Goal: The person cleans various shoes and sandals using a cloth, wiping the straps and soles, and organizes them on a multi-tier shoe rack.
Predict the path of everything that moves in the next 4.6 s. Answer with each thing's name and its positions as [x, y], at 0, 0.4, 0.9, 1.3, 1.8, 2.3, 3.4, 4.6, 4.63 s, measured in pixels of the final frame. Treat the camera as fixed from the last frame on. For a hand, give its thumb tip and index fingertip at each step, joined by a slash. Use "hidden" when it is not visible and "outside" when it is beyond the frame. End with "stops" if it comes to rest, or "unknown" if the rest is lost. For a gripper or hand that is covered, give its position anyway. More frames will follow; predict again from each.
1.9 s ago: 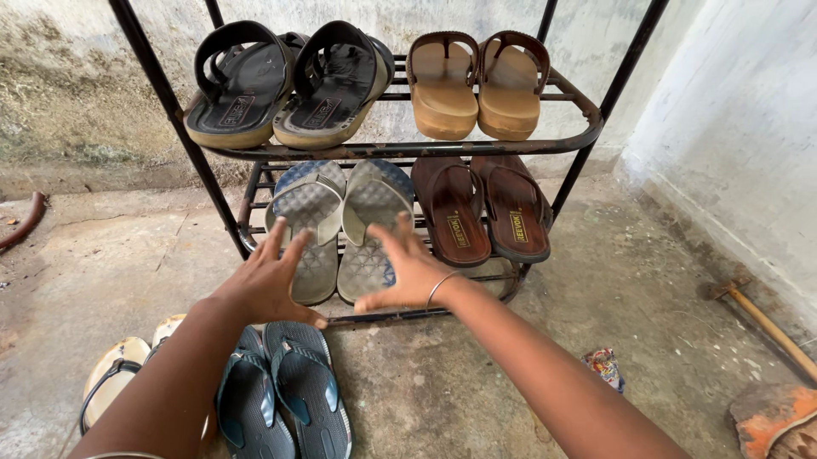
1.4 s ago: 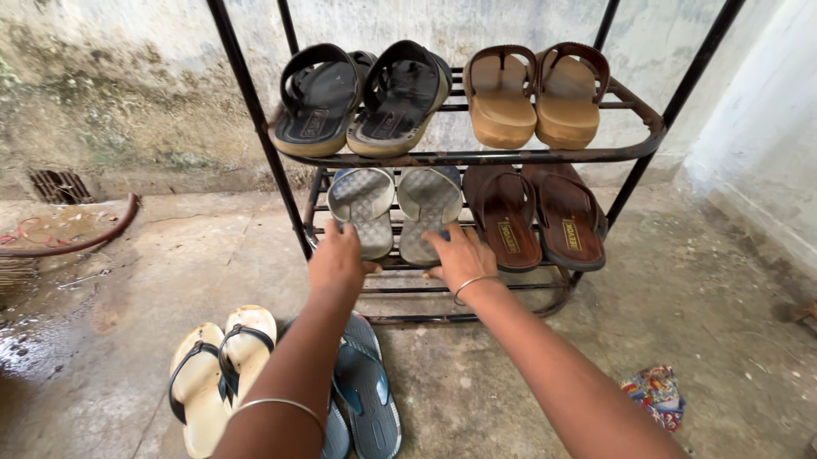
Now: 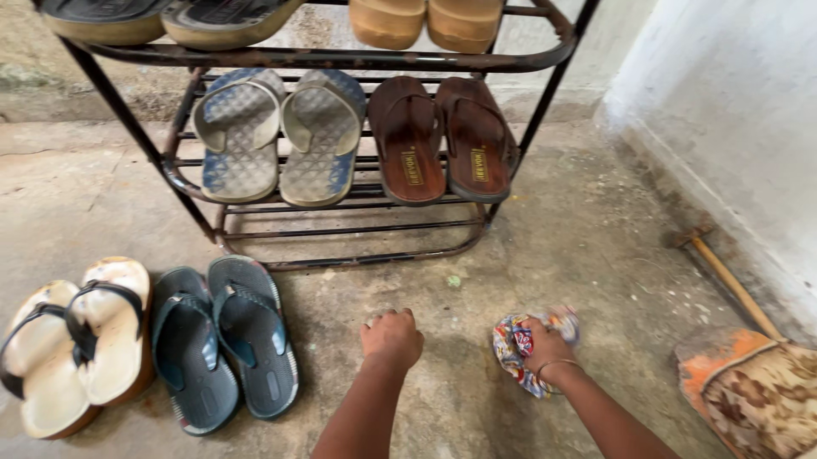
colorful patterned cloth: [526, 347] [367, 300] [245, 304] [277, 310] [384, 230] [473, 118] [310, 413] [402, 283] [388, 301]
dark teal flip-flop: [253, 335] [253, 335] [253, 335] [256, 356] [248, 349] [250, 295] [262, 313] [370, 350] [375, 356]
left hand: [415, 333]/[406, 321] [308, 320]/[306, 315] [252, 322]/[228, 292] [276, 305]/[255, 307] [289, 272]/[282, 285] [295, 180]/[284, 195] [275, 214]/[280, 233] [340, 193]/[368, 245] [336, 190]/[365, 243]
right hand: [518, 369]/[526, 323] [393, 298]/[402, 265] [281, 314]/[272, 304] [301, 352]/[306, 319] [385, 240]/[418, 209] [448, 183]/[513, 95] [392, 294]/[356, 290] [459, 239]/[433, 194] [458, 238]/[429, 206]

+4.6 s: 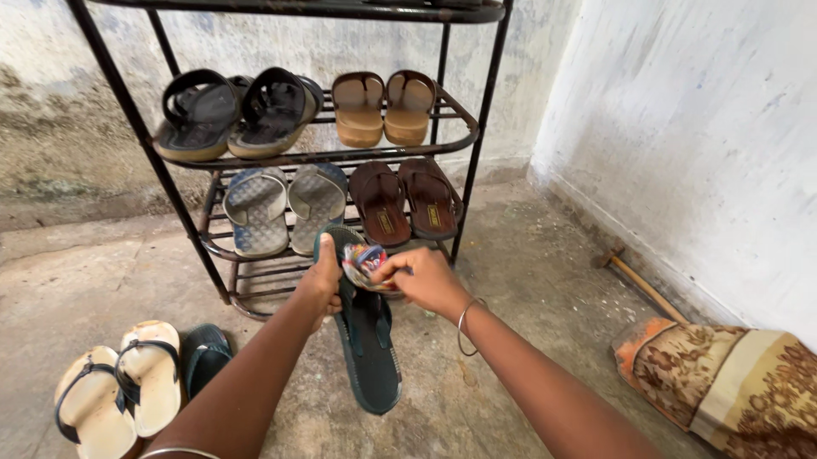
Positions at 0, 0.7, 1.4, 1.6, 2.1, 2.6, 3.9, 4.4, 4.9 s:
colorful patterned cloth: [366, 265] [376, 248] [436, 333] [455, 190] [447, 173] [462, 180] [462, 138] [416, 240] [477, 221]
dark teal flip-flop: [364, 324] [352, 316] [365, 300] [384, 278] [345, 274] [409, 257] [371, 275] [369, 275] [351, 261]
left hand: [328, 241]/[351, 279] [336, 265]/[338, 276] [365, 274]/[356, 261] [381, 279]/[379, 267] [386, 269]/[388, 263] [394, 246]/[381, 234] [369, 244]/[359, 251] [359, 229]/[359, 253] [321, 212]/[333, 235]
right hand: [410, 258]/[390, 240] [405, 291]/[390, 276] [446, 279]/[425, 280] [465, 225]/[467, 192] [444, 211]/[453, 168] [466, 209]/[474, 165] [504, 173]/[513, 143] [449, 229]/[446, 211] [474, 243]/[482, 228]

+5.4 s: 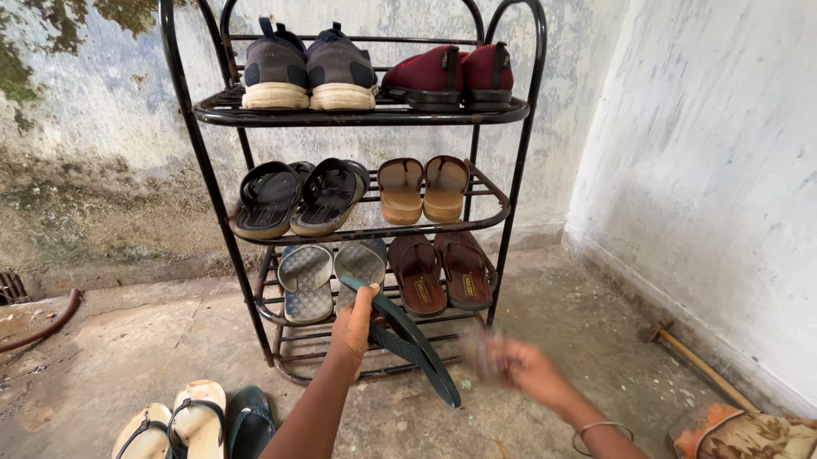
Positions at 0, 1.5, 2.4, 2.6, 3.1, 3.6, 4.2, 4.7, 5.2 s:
colorful patterned cloth: [489, 356] [528, 281] [421, 318] [487, 262] [445, 285] [435, 420] [499, 446] outside [435, 447]
dark teal flip-flop: [406, 340] [405, 358] [390, 360] [389, 357] [381, 358] [389, 363] [410, 393] [436, 443] outside
left hand: [372, 285]/[385, 308] [396, 301]/[388, 322] [395, 291]/[372, 319] [368, 286]/[377, 315] [346, 281]/[369, 315] [354, 293]/[367, 317] [397, 342]/[400, 355] [425, 400]/[412, 411] [388, 411]/[383, 415]
right hand: [507, 360]/[494, 349] [509, 302]/[526, 286] [451, 313]/[440, 298] [491, 288]/[494, 266] [442, 325]/[439, 301] [456, 382]/[433, 369] [458, 386]/[461, 380] [447, 420]/[451, 415] [406, 403]/[410, 402]

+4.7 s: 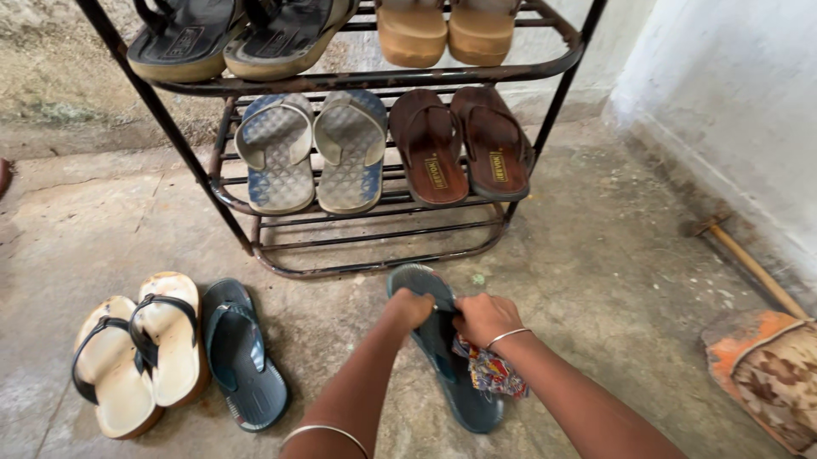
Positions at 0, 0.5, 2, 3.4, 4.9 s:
colorful patterned cloth: [490, 370] [441, 349] [294, 378] [540, 101] [413, 258]
dark teal flip-flop: [244, 354] [244, 354] [213, 342] [354, 313] [353, 235]
left hand: [429, 295]/[414, 305] [386, 307]/[380, 309] [247, 319]/[225, 311] [396, 199]/[377, 184] [341, 139]/[348, 162]
right hand: [457, 323]/[461, 317] [408, 302]/[412, 300] [267, 312]/[278, 314] [618, 110]/[639, 67] [455, 237]/[424, 216]

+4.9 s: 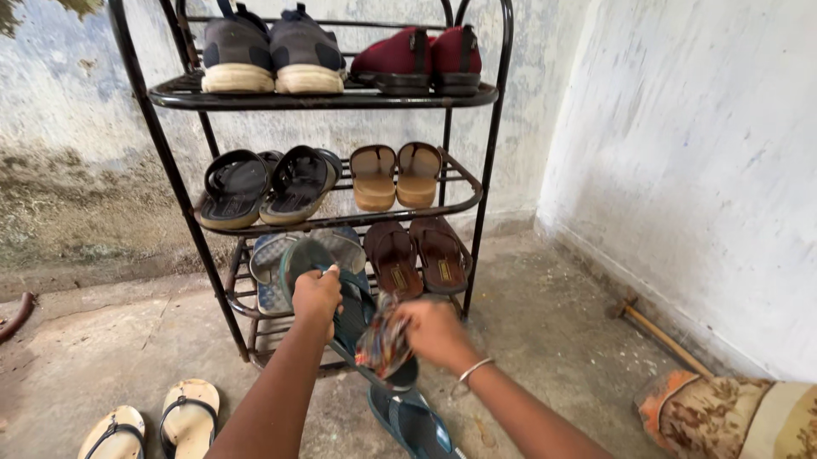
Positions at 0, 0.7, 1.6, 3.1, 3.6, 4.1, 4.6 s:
colorful patterned cloth: [384, 340] [481, 225] [375, 273] [399, 291] [452, 272] [478, 245] [421, 248]
dark teal flip-flop: [347, 310] [352, 308] [319, 344] [350, 308] [351, 315] [356, 334] [360, 349]
left hand: [335, 266]/[339, 280] [385, 281]/[371, 267] [388, 303]/[387, 291] [330, 276]/[336, 288] [324, 283]/[331, 292] [351, 272]/[329, 292] [390, 305]/[353, 301]
right hand: [411, 323]/[390, 311] [466, 254]/[483, 232] [420, 261]/[414, 229] [433, 291]/[421, 279] [489, 283]/[480, 264] [484, 277]/[499, 256] [448, 260]/[446, 235]

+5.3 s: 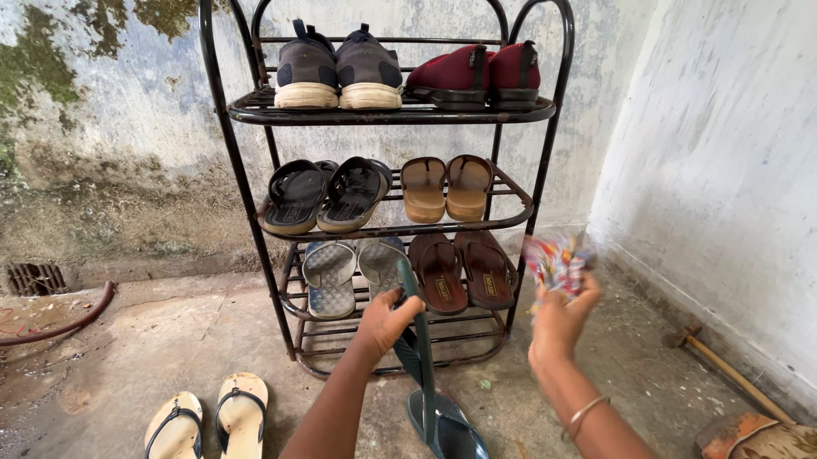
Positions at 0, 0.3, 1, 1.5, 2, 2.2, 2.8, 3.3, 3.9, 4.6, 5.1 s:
colorful patterned cloth: [557, 264] [519, 306] [518, 338] [528, 286] [480, 292] [440, 396] [462, 312] [511, 455] outside outside [519, 454]
dark teal flip-flop: [449, 430] [449, 430] [449, 430] [449, 430] [449, 430] [449, 430] [449, 430] [449, 430] [454, 438] [433, 449] outside
dark teal flip-flop: [417, 347] [416, 334] [409, 331] [413, 332] [415, 363] [400, 361] [397, 391] [390, 443] outside outside outside
left hand: [419, 303]/[416, 307] [400, 285]/[406, 290] [387, 277]/[387, 293] [397, 294]/[390, 308] [401, 314]/[405, 326] [395, 310]/[398, 325] [383, 339]/[389, 352] [404, 389]/[399, 410] [393, 430]/[388, 418] [367, 433]/[371, 449] outside/[370, 452]
right hand: [556, 291]/[577, 272] [538, 324]/[535, 313] [540, 342]/[529, 325] [541, 314]/[545, 295] [482, 331]/[485, 306] [451, 369]/[434, 368] [469, 352]/[464, 332] [476, 402]/[481, 401] [471, 441]/[485, 436] [446, 446]/[462, 442] [458, 437]/[473, 420]

